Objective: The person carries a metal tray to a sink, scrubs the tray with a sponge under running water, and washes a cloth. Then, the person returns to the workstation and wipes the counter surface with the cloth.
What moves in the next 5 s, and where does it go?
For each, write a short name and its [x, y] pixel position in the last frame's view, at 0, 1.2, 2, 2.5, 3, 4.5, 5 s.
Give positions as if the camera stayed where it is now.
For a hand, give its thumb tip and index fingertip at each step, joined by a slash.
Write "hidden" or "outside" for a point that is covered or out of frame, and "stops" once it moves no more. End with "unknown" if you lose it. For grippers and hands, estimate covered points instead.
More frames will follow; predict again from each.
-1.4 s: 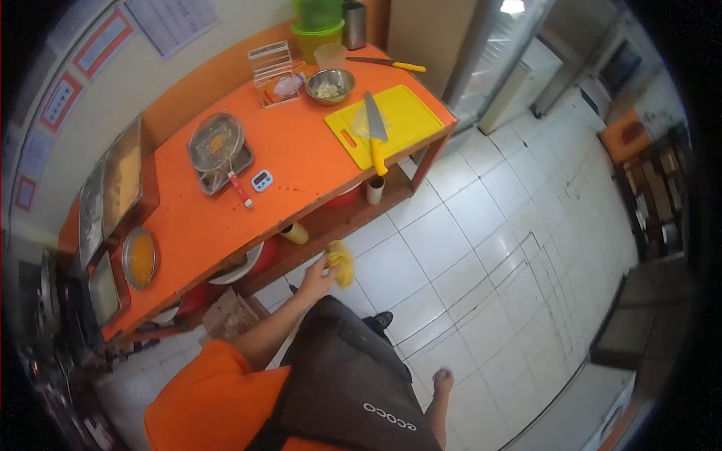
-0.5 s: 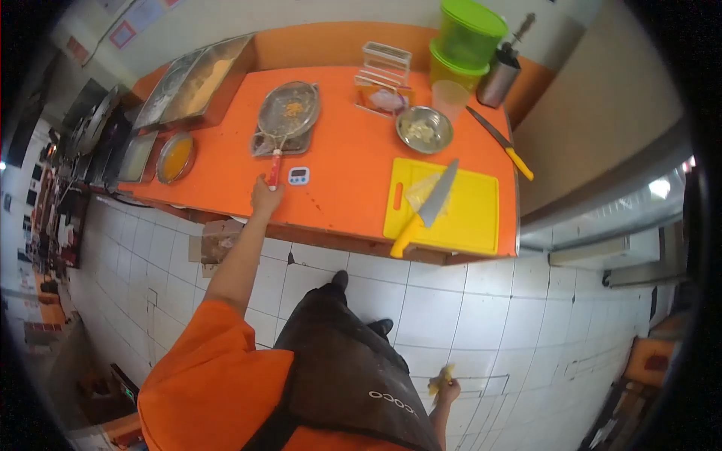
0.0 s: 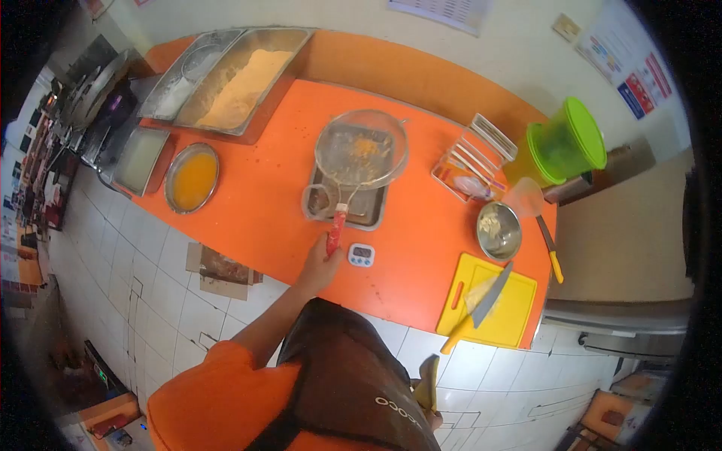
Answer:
yellow cloth: [426, 383] [413, 403] [418, 391] [414, 402] [401, 436] [568, 429] hidden
shallow rectangular metal tray: [352, 194] [352, 194] [352, 194] [351, 178] [394, 197] [604, 389] [622, 385]
mesh strainer with red handle: [361, 151] [256, 51] [256, 51] [256, 51] [256, 51] hidden hidden
small clear plastic cup: [318, 202] [318, 202] [262, 39] [281, 43] hidden hidden hidden
left hand: [338, 248]/[336, 236] [318, 167]/[327, 151] [258, 22]/[257, 15] [315, 181]/[306, 181] [352, 220]/[344, 216] [611, 383]/[611, 381] [629, 377]/[629, 376]
right hand: [426, 407]/[430, 411] [421, 411]/[426, 413] [423, 408]/[427, 409] [419, 424]/[422, 423] outside [568, 432]/[565, 433] [586, 412]/[581, 415]

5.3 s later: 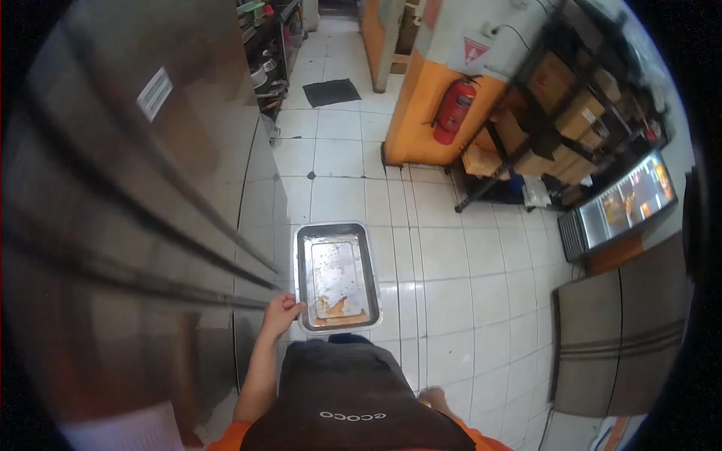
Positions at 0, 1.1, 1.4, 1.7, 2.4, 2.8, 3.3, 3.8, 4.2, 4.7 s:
yellow cloth: hidden [382, 99] [378, 68] [352, 35] outside [274, 4] [251, 11] [271, 15] stops
shallow rectangular metal tray: [336, 277] [319, 48] [322, 25] [306, 2] [263, 29] [265, 41] [261, 31] stops
left hand: [302, 305]/[298, 302] [307, 48]/[305, 50] [311, 25]/[309, 26] [299, 1]/[297, 3] [266, 27]/[266, 28] [269, 38]/[267, 40] [262, 16]/[260, 20] [253, 21]/[253, 23] [253, 21]/[254, 23] [255, 15]/[256, 14]
right hand: [417, 394]/[424, 395] [382, 80]/[386, 84] [374, 59]/[375, 61] [362, 54]/[363, 57] outside outside [252, 7]/[248, 7] [265, 7]/[263, 7] [254, 15]/[255, 18] [253, 32]/[253, 33]

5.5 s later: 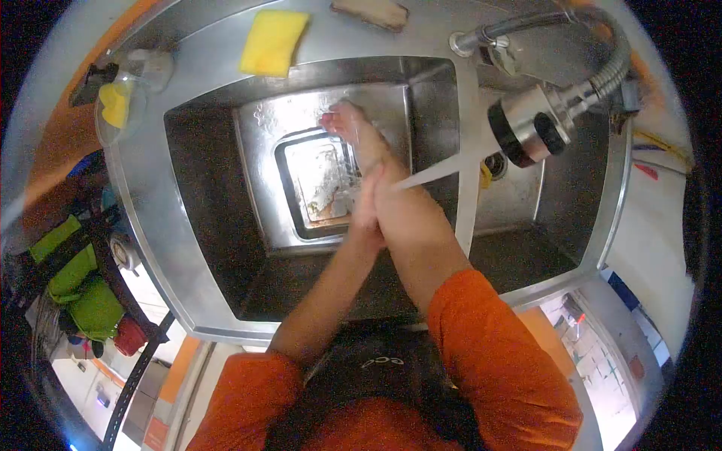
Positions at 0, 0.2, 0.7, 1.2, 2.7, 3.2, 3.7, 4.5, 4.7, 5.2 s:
yellow rectangular sponge: [274, 43] [274, 43] [274, 43] [274, 43] [274, 43] [274, 43] [274, 43] [274, 43] [274, 43] [285, 91]
left hand: [371, 160]/[399, 163] [351, 126]/[370, 130] [364, 116]/[374, 121] [364, 127]/[372, 131] [365, 111]/[373, 111] [374, 100]/[380, 100] [403, 122]/[405, 125] [379, 202]/[414, 205] [316, 173]/[339, 164] [283, 197]/[277, 192]
right hand: [336, 101]/[328, 108] [351, 133]/[347, 130] [365, 173]/[359, 167] [369, 182]/[358, 176] [398, 220]/[393, 207] [404, 208]/[406, 194] [367, 206]/[359, 197] [299, 130]/[312, 127] [279, 134]/[285, 135] [279, 95]/[285, 75]

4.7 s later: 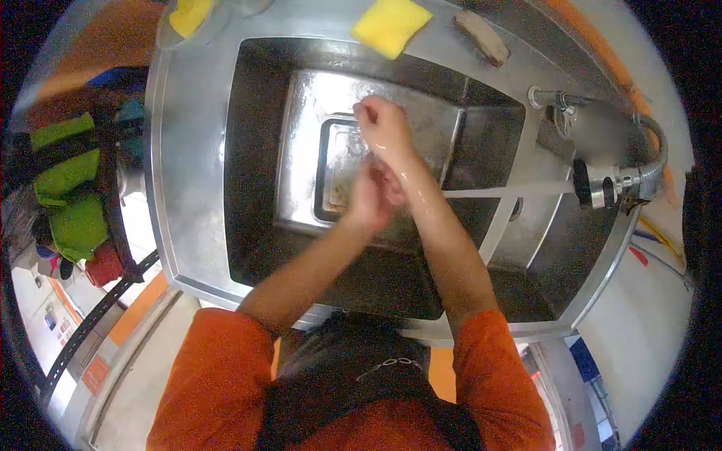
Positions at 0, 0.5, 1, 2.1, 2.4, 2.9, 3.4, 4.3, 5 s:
shallow rectangular metal tray: [350, 169] [351, 171] [373, 168] [389, 162] [392, 164] [386, 169] [389, 172] [386, 185] [370, 174]
yellow rectangular sponge: [390, 25] [379, 71] [381, 148] [370, 134] [351, 148] [415, 127] [359, 133] [357, 243] [385, 125]
left hand: [374, 156]/[398, 156] [319, 170]/[314, 163] [341, 173]/[337, 162] [352, 164]/[351, 148] [354, 168]/[353, 157] [350, 171]/[348, 164] [355, 168]/[354, 161] [359, 142]/[364, 132] [331, 141]/[337, 129]
right hand: [357, 107]/[360, 110] [387, 71]/[395, 56] [372, 155]/[379, 142] [368, 131]/[372, 122] [354, 145]/[352, 146] [407, 117]/[409, 120] [359, 139]/[359, 130] [361, 241]/[361, 233] [384, 126]/[387, 121]

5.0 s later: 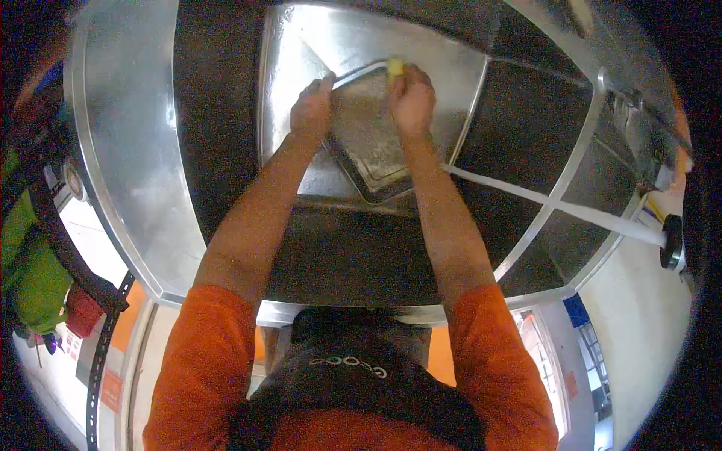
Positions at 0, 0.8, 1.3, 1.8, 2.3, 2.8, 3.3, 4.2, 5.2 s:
shallow rectangular metal tray: [376, 131] [367, 135] [366, 132] [364, 132] [367, 133] [365, 114] [362, 111] [368, 102] [366, 108]
yellow rectangular sponge: [396, 71] [439, 137] [443, 147] [436, 137] [444, 152] [437, 146] [364, 84] [346, 80] [354, 103]
left hand: [325, 93]/[331, 77] [308, 107]/[305, 94] [306, 107]/[303, 92] [311, 108]/[302, 93] [309, 110]/[301, 91] [298, 134]/[285, 122] [307, 112]/[294, 94] [298, 97]/[309, 105] [303, 105]/[291, 103]
right hand: [401, 75]/[403, 67] [430, 135]/[432, 138] [439, 145]/[439, 140] [434, 141]/[439, 134] [442, 152]/[438, 147] [439, 148]/[431, 147] [352, 94]/[355, 86] [338, 88]/[342, 75] [344, 118]/[344, 104]

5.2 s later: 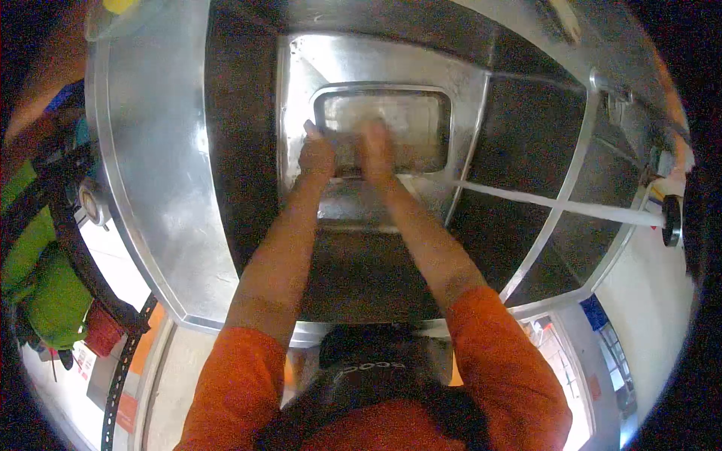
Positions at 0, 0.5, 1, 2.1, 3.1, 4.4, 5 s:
shallow rectangular metal tray: [381, 131] [383, 129] [382, 130] [385, 121] [387, 122] [386, 112] [386, 115]
yellow rectangular sponge: [370, 126] [392, 121] [418, 109] [410, 123] [433, 147] [426, 89] [422, 143]
left hand: [321, 131]/[309, 129] [327, 135]/[310, 128] [327, 145]/[307, 129] [343, 130]/[317, 115] [372, 147]/[362, 104] [379, 144]/[357, 97] [365, 129]/[358, 97]
right hand: [361, 141]/[361, 128] [392, 127]/[394, 118] [405, 110]/[409, 106] [401, 133]/[401, 128] [418, 166]/[426, 150] [425, 114]/[430, 90] [416, 155]/[420, 137]

